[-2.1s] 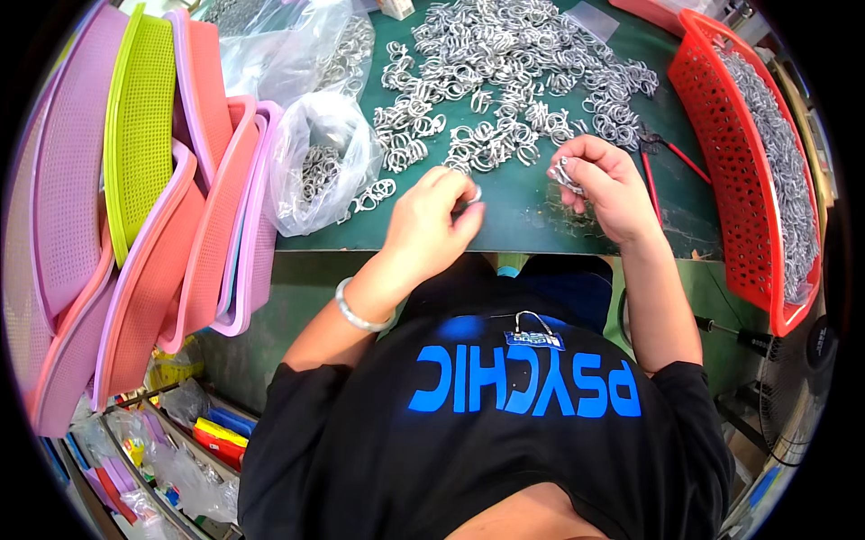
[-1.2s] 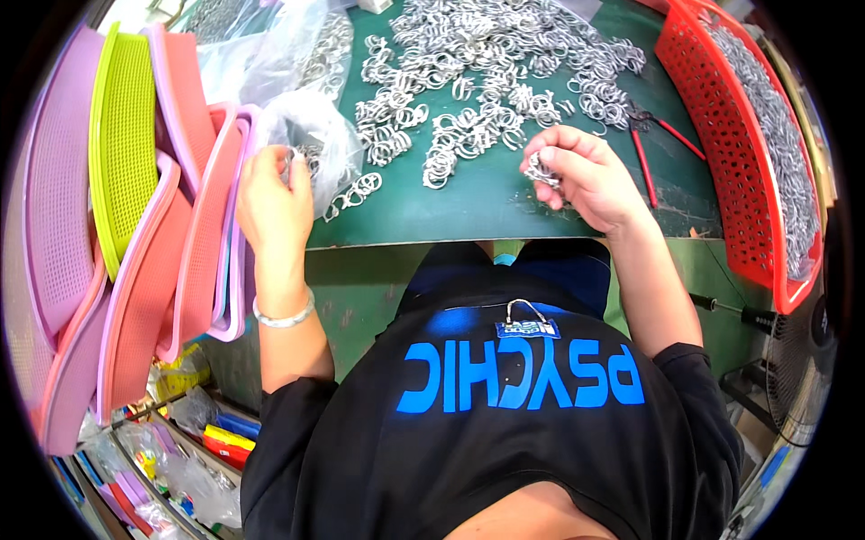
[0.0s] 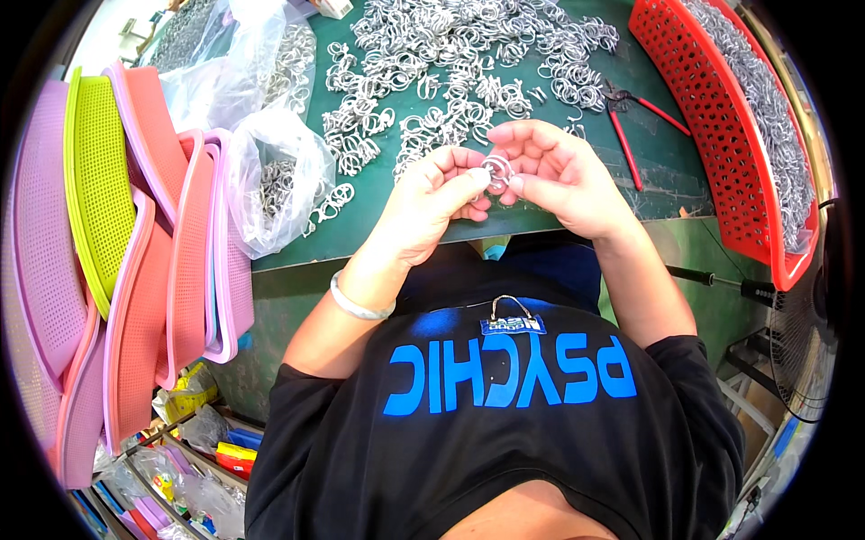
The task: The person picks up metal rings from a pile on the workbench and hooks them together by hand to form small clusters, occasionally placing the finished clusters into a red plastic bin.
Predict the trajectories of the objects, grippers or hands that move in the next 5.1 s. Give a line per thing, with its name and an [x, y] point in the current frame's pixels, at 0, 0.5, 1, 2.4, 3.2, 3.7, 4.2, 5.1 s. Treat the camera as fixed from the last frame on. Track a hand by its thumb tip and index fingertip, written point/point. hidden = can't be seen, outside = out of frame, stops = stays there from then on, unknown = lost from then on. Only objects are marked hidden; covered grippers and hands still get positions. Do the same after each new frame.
left hand: [480, 171]/[488, 166] [479, 164]/[489, 166] [477, 162]/[490, 169] [478, 166]/[496, 171] [482, 181]/[486, 150] [484, 187]/[470, 144] [486, 191]/[472, 143] [484, 187]/[476, 128]
right hand: [516, 181]/[492, 139] [518, 180]/[495, 141] [513, 176]/[499, 136] [497, 188]/[492, 146] [515, 175]/[514, 156] [502, 196]/[510, 182] [505, 195]/[511, 187] [504, 185]/[493, 158]

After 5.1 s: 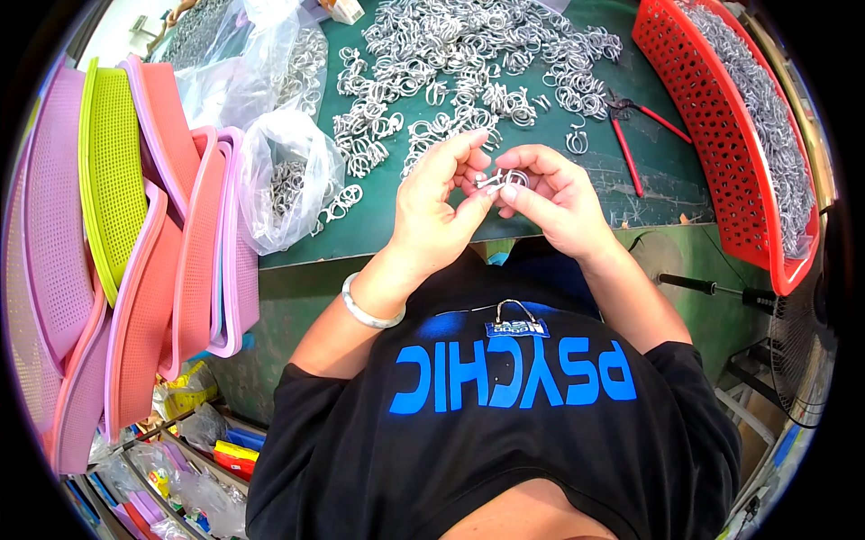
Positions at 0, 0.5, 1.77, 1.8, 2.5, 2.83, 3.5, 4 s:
left hand: [489, 192]/[482, 134] [495, 191]/[472, 121] [480, 204]/[485, 177] [481, 204]/[487, 179] [481, 207]/[486, 185] [480, 208]/[483, 187] [472, 208]/[475, 186] [470, 209]/[472, 186]
right hand: [509, 189]/[498, 163] [510, 179]/[495, 169] [573, 152]/[588, 134] [570, 153]/[586, 136] [584, 147]/[590, 119] [587, 145]/[593, 117] [742, 50]/[753, 44] [557, 108]/[559, 89]

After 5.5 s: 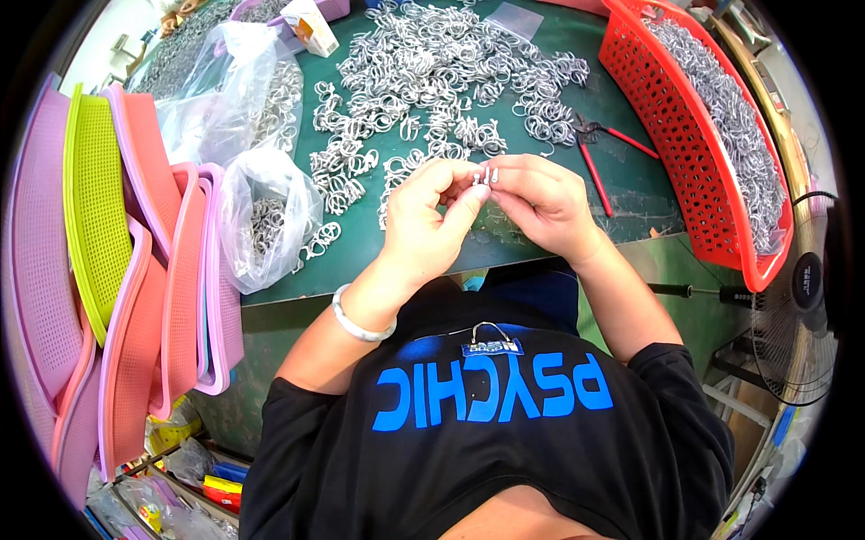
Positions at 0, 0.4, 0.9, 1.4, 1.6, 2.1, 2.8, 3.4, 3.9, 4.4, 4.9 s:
small cluster of silver metal rings: [485, 177] [625, 56] hidden hidden hidden hidden hidden hidden hidden hidden hidden
large cluster of silver metal rings: hidden hidden hidden [495, 138] [498, 129] [536, 121] [528, 130] [478, 158] [482, 161] [489, 163] [487, 186]
left hand: [480, 191]/[481, 178] [453, 198]/[453, 180] [428, 208]/[427, 194] [415, 214]/[411, 195] unknown
right hand: [493, 192]/[492, 178] [630, 76]/[633, 66] [649, 56]/[650, 40] [492, 155]/[499, 126] [520, 139]/[513, 118] [548, 121]/[546, 109] [539, 124]/[545, 119] [523, 149]/[509, 125] [510, 161]/[502, 136] [509, 186]/[498, 144] [509, 203]/[499, 146]

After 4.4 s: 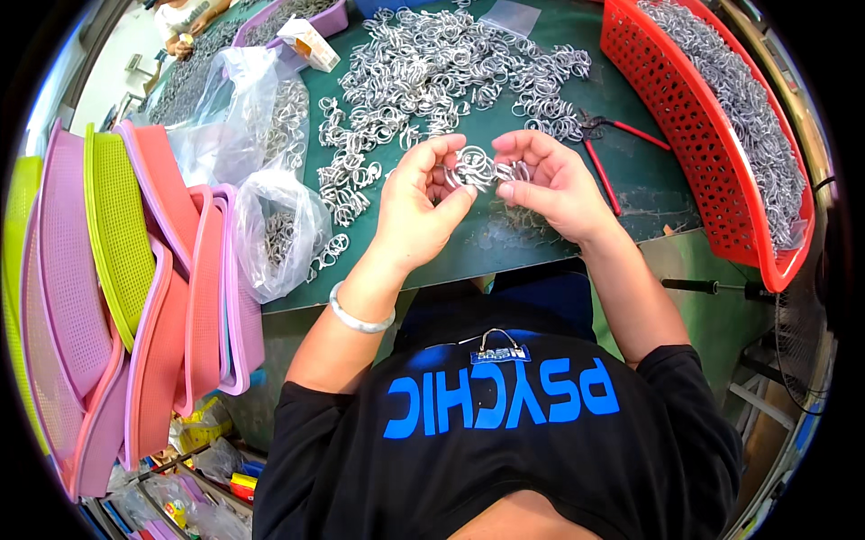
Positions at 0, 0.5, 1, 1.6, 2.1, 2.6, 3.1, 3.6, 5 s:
large cluster of silver metal rings: [484, 169] [480, 193] [475, 192] [468, 201] [461, 200] [466, 204] [469, 223] [472, 211] [483, 205]
left hand: [474, 191]/[463, 141] [470, 212]/[465, 183] [476, 217]/[470, 190] [468, 220]/[462, 189] [463, 216]/[458, 190] [461, 218]/[462, 192] [444, 222]/[453, 212] [462, 219]/[457, 210] [474, 225]/[469, 204]
right hand: [505, 191]/[493, 149] [502, 210]/[487, 152] [502, 195]/[495, 149] [501, 201]/[494, 185] [500, 206]/[500, 191] [490, 213]/[483, 187] [496, 212]/[491, 201] [494, 207]/[480, 183] [494, 192]/[479, 194]

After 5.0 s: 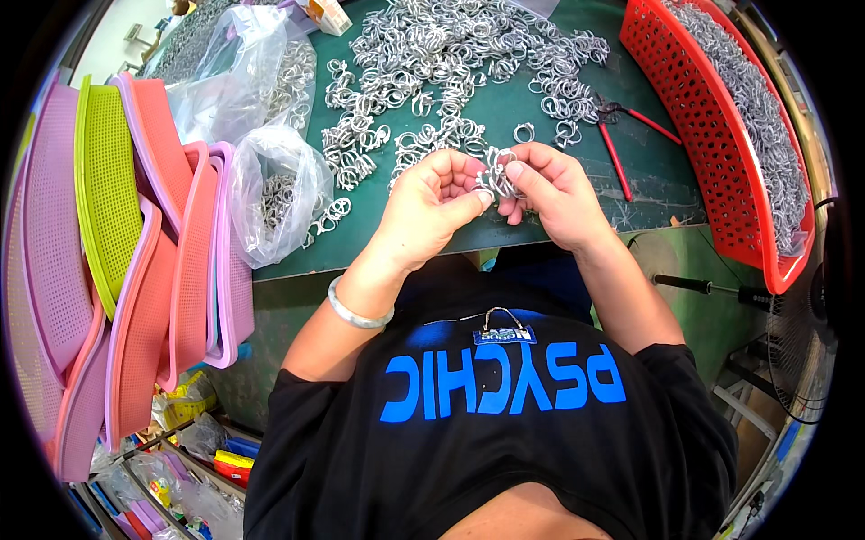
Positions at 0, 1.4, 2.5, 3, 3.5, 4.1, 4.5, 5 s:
left hand: [488, 196]/[483, 173] [495, 192]/[489, 186] [476, 179]/[491, 182] [478, 183]/[493, 200] [478, 181]/[490, 201] [476, 174]/[503, 194] [485, 185]/[472, 150] [486, 192]/[468, 139]
right hand: [510, 164]/[494, 165] [517, 163]/[500, 161] [529, 154]/[515, 158] [515, 163]/[506, 161] unknown

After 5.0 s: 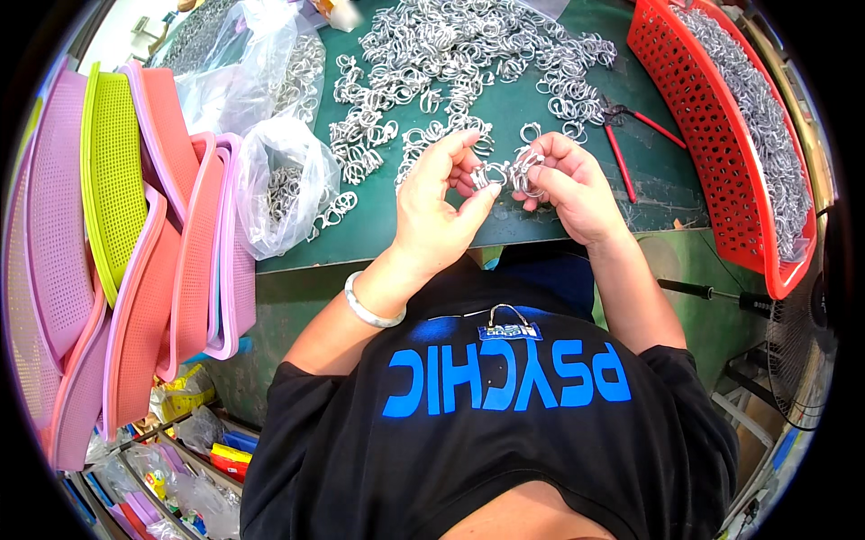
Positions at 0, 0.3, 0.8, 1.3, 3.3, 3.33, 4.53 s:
large cluster of silver metal rings: [510, 173] [511, 172] [537, 129] outside hidden hidden hidden
small cluster of silver metal rings: hidden hidden hidden hidden [498, 136] [497, 139] [496, 158]
left hand: [492, 190]/[476, 137] [491, 191]/[474, 134] [485, 201]/[471, 147] [479, 210]/[477, 181] [491, 147]/[493, 130] [490, 149]/[491, 131] [486, 169]/[494, 154]
right hand: [529, 167]/[531, 161] [532, 167]/[533, 160] [554, 120]/[554, 116] outside [512, 146]/[505, 112] [511, 150]/[503, 112] [514, 162]/[511, 128]

